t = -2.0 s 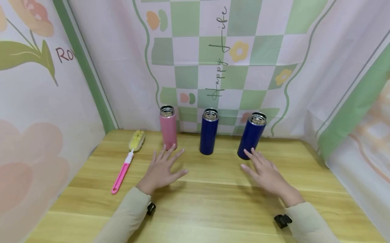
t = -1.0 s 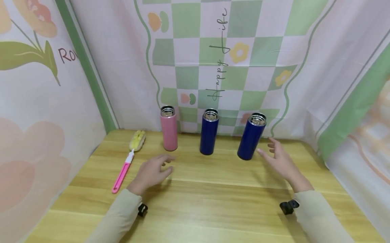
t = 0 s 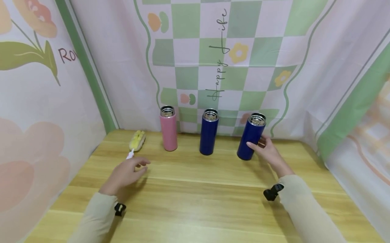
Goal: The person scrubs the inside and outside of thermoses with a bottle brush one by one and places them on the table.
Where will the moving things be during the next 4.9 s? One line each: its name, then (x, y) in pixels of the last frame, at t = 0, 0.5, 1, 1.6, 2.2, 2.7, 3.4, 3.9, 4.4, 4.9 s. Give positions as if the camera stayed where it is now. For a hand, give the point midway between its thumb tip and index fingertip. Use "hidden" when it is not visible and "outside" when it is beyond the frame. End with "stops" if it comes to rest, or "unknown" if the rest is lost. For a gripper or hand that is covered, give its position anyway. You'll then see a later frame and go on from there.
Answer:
pink bottle brush with yellow sponge head: (129, 159) (129, 159) (129, 159) (132, 160) (136, 155) (131, 144) (127, 142) (134, 143) (146, 141) (159, 141)
dark blue thermos: (252, 137) (252, 137) (252, 137) (253, 138) (255, 139) (257, 140) (257, 143) (251, 147) (244, 149) (240, 152)
left hand: (157, 166) (137, 169) (132, 176) (137, 177) (144, 172) (140, 150) (119, 134) (117, 134) (128, 134) (138, 132)
right hand: (263, 138) (261, 137) (259, 136) (260, 134) (262, 135) (264, 136) (262, 140) (256, 147) (252, 151) (249, 155)

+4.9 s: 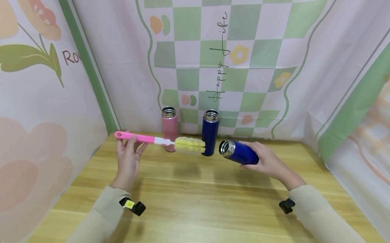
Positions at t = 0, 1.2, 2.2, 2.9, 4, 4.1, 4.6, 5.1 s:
pink bottle brush with yellow sponge head: (160, 141) (174, 141) (182, 145) (194, 147) (203, 153) (204, 153) (202, 150) (198, 147)
dark blue thermos: (241, 153) (234, 157) (232, 159) (232, 159) (223, 159) (224, 159) (229, 160) (233, 157)
left hand: (140, 133) (155, 131) (163, 136) (177, 136) (195, 142) (193, 141) (183, 136) (179, 134)
right hand: (249, 155) (243, 160) (239, 161) (239, 162) (231, 161) (233, 161) (238, 162) (240, 160)

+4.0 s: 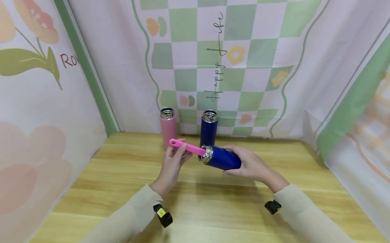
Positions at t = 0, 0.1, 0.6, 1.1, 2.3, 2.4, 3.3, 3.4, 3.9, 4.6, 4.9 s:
pink bottle brush with yellow sponge head: (202, 153) (203, 153) (200, 150) (197, 147) (193, 146) (193, 146) (204, 153) (203, 153) (204, 152) (202, 149) (198, 148)
dark blue thermos: (222, 159) (223, 159) (228, 159) (232, 157) (233, 159) (233, 159) (226, 160) (224, 161) (224, 160) (233, 160) (235, 159)
left hand: (193, 142) (191, 142) (181, 137) (178, 135) (173, 132) (174, 133) (188, 141) (194, 143) (198, 142) (184, 134) (180, 134)
right hand: (230, 161) (232, 161) (237, 162) (239, 160) (241, 161) (241, 161) (235, 162) (233, 162) (232, 162) (241, 162) (243, 161)

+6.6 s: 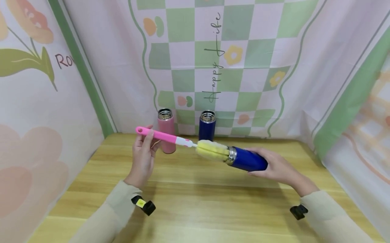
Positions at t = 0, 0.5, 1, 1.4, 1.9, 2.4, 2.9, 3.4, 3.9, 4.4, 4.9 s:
pink bottle brush with yellow sponge head: (182, 142) (185, 144) (190, 140) (186, 137) (185, 142) (182, 144) (183, 148) (186, 148) (187, 148) (186, 143) (184, 138)
dark blue thermos: (247, 160) (248, 162) (242, 164) (240, 165) (243, 161) (245, 158) (246, 156) (244, 157) (243, 158) (241, 162) (239, 164)

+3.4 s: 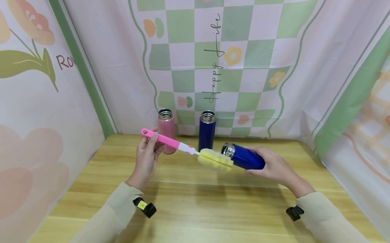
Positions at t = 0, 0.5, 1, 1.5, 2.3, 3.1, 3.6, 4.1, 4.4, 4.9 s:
pink bottle brush with yellow sponge head: (186, 148) (188, 148) (186, 143) (184, 138) (183, 141) (180, 143) (180, 140) stops
dark blue thermos: (244, 157) (243, 158) (241, 162) (239, 164) (241, 161) (245, 162) (246, 164) stops
right hand: (254, 160) (252, 161) (250, 163) (249, 166) (250, 163) (250, 160) (250, 157) (250, 156) (250, 155) (254, 147)

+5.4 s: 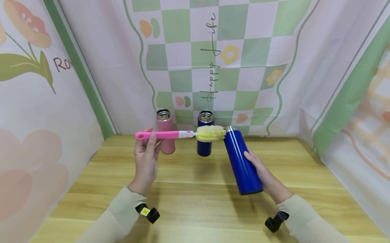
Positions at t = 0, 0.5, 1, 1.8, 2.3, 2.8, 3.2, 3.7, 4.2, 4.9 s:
pink bottle brush with yellow sponge head: (182, 134) (183, 134) (187, 140) (193, 155) (192, 155) (190, 152) (183, 139) (182, 136) (182, 136) (186, 142)
left hand: (160, 131) (162, 131) (165, 135) (169, 141) (169, 141) (167, 139) (161, 134) (161, 133) (161, 134) (165, 138)

